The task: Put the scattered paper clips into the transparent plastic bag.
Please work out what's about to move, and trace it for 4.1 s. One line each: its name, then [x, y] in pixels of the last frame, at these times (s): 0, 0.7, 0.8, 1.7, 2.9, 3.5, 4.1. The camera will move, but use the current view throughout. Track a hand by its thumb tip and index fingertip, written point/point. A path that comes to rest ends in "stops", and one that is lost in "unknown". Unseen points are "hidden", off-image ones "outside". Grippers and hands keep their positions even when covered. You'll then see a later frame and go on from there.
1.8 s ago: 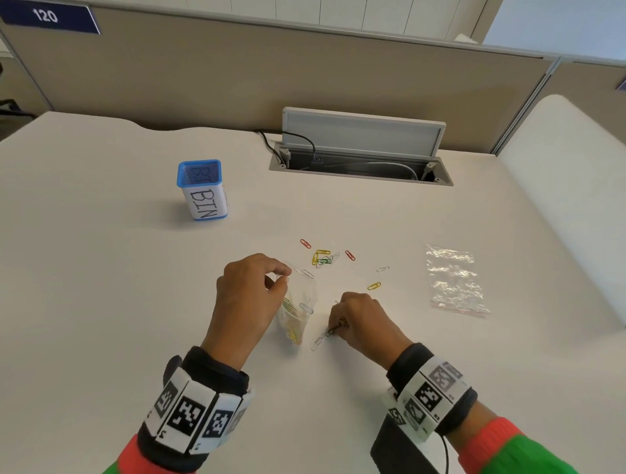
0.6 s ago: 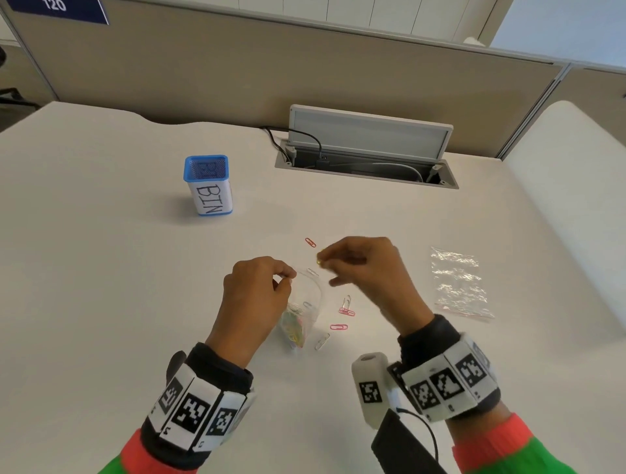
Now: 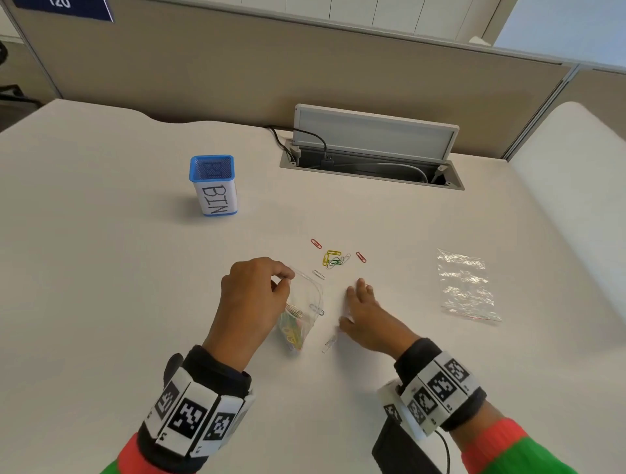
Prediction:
small clear zip bag with paper clips: [299, 313] [291, 314] [291, 315] [294, 319] [295, 320] [293, 318] [277, 317]
red paper clip: [316, 243] [316, 243] [316, 243] [316, 243] [316, 243] [316, 243] [300, 258]
green paper clip: [336, 262] [325, 274] [323, 288] [340, 330] hidden hidden hidden
bunch of pink paper clips: [347, 323] [347, 323] [347, 323] [353, 332] [362, 335] hidden hidden
left hand: [289, 274]/[294, 272] [281, 276]/[286, 274] [280, 276]/[285, 274] [288, 281]/[290, 276] [285, 283]/[289, 275] [280, 282]/[285, 276] [263, 281]/[268, 274]
right hand: [341, 319]/[352, 287] [338, 287]/[327, 266] [335, 301]/[322, 278] [354, 324]/[345, 325] [340, 321]/[354, 301] [324, 296]/[324, 279] [299, 287]/[302, 261]

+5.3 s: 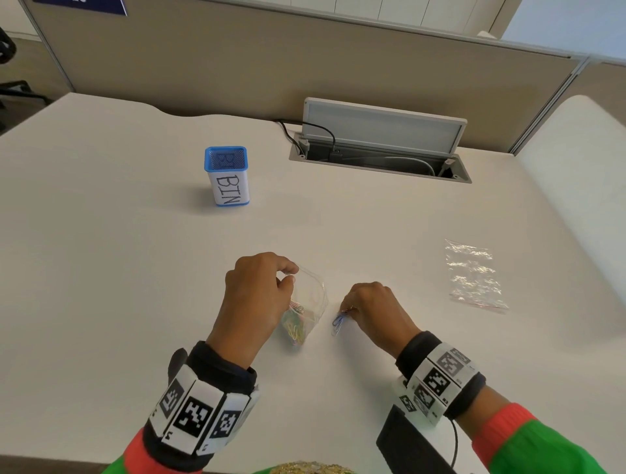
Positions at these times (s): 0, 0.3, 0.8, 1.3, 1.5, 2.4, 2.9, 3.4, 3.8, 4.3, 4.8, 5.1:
small clear zip bag with paper clips: [304, 308] [308, 311] [307, 318] [305, 309] [306, 309] [307, 310] [311, 313] stops
red paper clip: [338, 266] [348, 274] hidden hidden hidden hidden hidden hidden hidden hidden hidden hidden
blue paper clip: [338, 320] [335, 319] [335, 319] [335, 319] [335, 320] hidden hidden hidden [362, 279] hidden hidden hidden
left hand: [294, 273]/[298, 266] [300, 275]/[303, 267] [301, 276]/[303, 267] [294, 272]/[299, 265] [296, 273]/[301, 267] [297, 274]/[301, 267] [300, 276]/[304, 270] [303, 277]/[307, 271] [309, 278]/[310, 270] [304, 277]/[303, 268] [305, 277]/[308, 270] [305, 278]/[308, 272]
right hand: [349, 307]/[340, 310] [352, 282]/[349, 274] [307, 296]/[302, 283] [337, 305]/[351, 296] [328, 330]/[337, 294] [349, 317]/[333, 313] [346, 312]/[354, 308] [340, 322]/[345, 302] [342, 267]/[337, 266] [325, 279]/[310, 275] [356, 319]/[359, 313] [356, 326]/[359, 322]

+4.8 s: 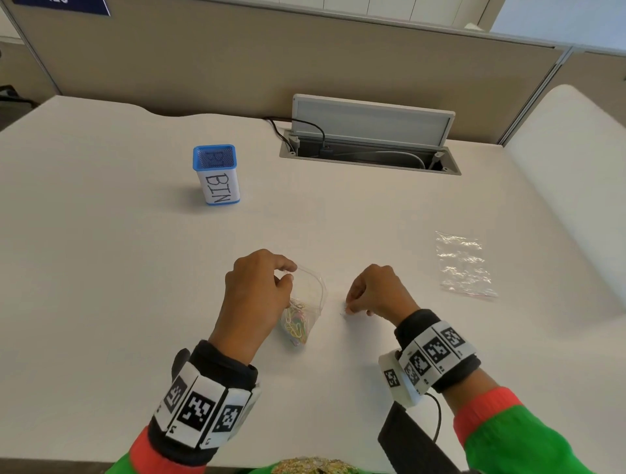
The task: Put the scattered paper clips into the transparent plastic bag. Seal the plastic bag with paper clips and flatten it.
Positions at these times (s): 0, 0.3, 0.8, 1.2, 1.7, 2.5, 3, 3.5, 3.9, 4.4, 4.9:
small clear zip bag with paper clips: [303, 308] [304, 307] [304, 308] [307, 309] [303, 314] [326, 302] [328, 301] [333, 300] [334, 299] [332, 301] [330, 302]
left hand: [293, 271]/[297, 265] [293, 272]/[297, 266] [293, 274]/[294, 266] [295, 275]/[307, 260] [293, 267]/[296, 253] [291, 284]/[305, 269] [296, 280]/[301, 275] [303, 278]/[309, 275] [304, 278]/[310, 274] [302, 279]/[308, 276] [301, 281]/[307, 278]
right hand: [348, 312]/[351, 305] [348, 318]/[351, 315] [346, 316]/[350, 312] [350, 300]/[353, 301] [304, 283]/[303, 284] [369, 288]/[366, 281] [364, 284]/[363, 283] [371, 282]/[367, 281] [370, 284]/[366, 284] [363, 287]/[359, 286] [359, 288]/[355, 287]

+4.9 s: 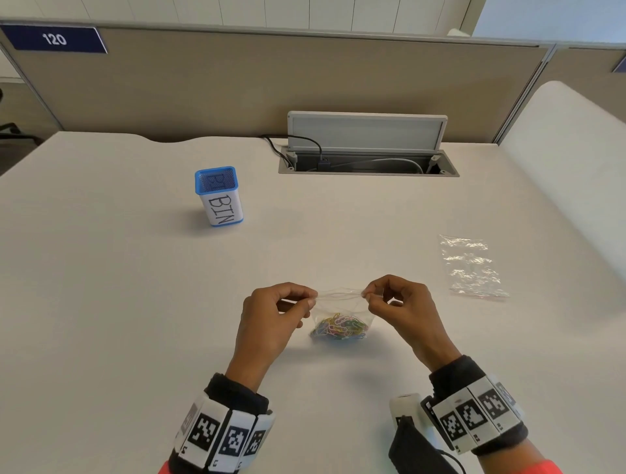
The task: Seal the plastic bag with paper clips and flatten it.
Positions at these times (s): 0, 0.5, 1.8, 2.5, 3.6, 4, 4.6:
left hand: [311, 298]/[317, 294] [311, 296]/[317, 292] [316, 299]/[322, 293] [324, 300]/[329, 295] [329, 302]/[330, 299] [330, 298]/[328, 293] [325, 299]/[325, 297]
right hand: [369, 300]/[365, 299] [364, 301]/[361, 299] [353, 301]/[351, 299] [351, 301]/[349, 300] [333, 305]/[333, 301] [335, 299]/[335, 300] [340, 303]/[344, 305]

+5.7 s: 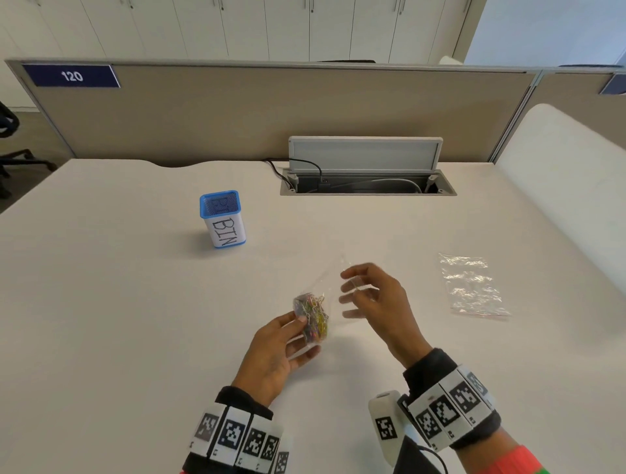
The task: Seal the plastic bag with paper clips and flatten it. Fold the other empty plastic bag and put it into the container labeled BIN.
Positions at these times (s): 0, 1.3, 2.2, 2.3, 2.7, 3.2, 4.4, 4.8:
small clear zip bag with paper clips: [318, 305] [333, 282] [340, 226] [338, 231] [341, 238] stops
empty clear plastic bag: [473, 285] [473, 285] [473, 285] [473, 285] [473, 285] [470, 285] [348, 317] [358, 344]
left hand: [305, 319]/[309, 314] [331, 300]/[331, 275] [330, 251]/[332, 226] [330, 256]/[329, 225] [321, 300]/[315, 267] [366, 318]/[362, 294] [331, 294]/[340, 285] [343, 311]/[351, 298]
right hand: [357, 292]/[346, 277] [331, 303]/[325, 279] [330, 250]/[336, 224] [334, 248]/[341, 219] [414, 275]/[427, 252] [456, 306]/[445, 285] [358, 309]/[361, 276] [377, 294]/[370, 287]

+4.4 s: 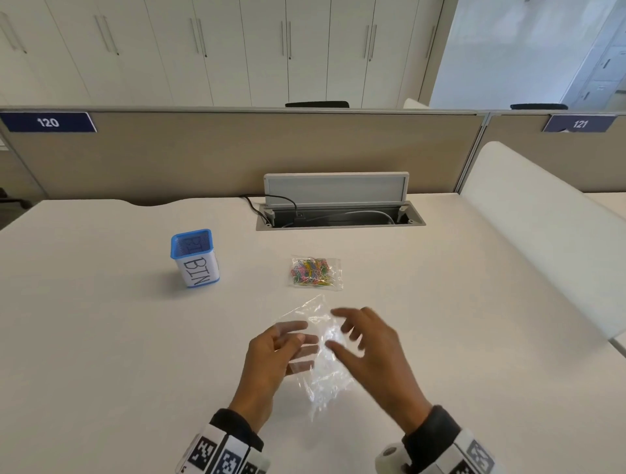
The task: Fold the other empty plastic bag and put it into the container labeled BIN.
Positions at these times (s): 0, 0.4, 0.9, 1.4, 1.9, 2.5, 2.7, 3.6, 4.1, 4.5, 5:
empty clear plastic bag: [318, 357] [327, 386] [321, 382] [322, 383] [327, 373] [322, 386] [313, 379] [322, 379] [319, 377] [309, 371] [310, 366]
left hand: [299, 334]/[307, 324] [308, 353]/[316, 338] [285, 343]/[301, 338] [292, 341]/[303, 340] [296, 350]/[301, 333] [287, 358]/[302, 350] [278, 350]/[297, 351] [282, 356]/[292, 340] [285, 356]/[296, 349] [280, 357]/[280, 334] [277, 358]/[287, 344]
right hand: [324, 349]/[326, 314] [341, 333]/[335, 325] [348, 339]/[333, 334] [344, 340]/[332, 344] [342, 344]/[334, 336] [346, 343]/[328, 347] [348, 352]/[327, 352] [331, 345]/[323, 335] [342, 349]/[326, 346] [328, 355]/[324, 337] [333, 354]/[327, 348]

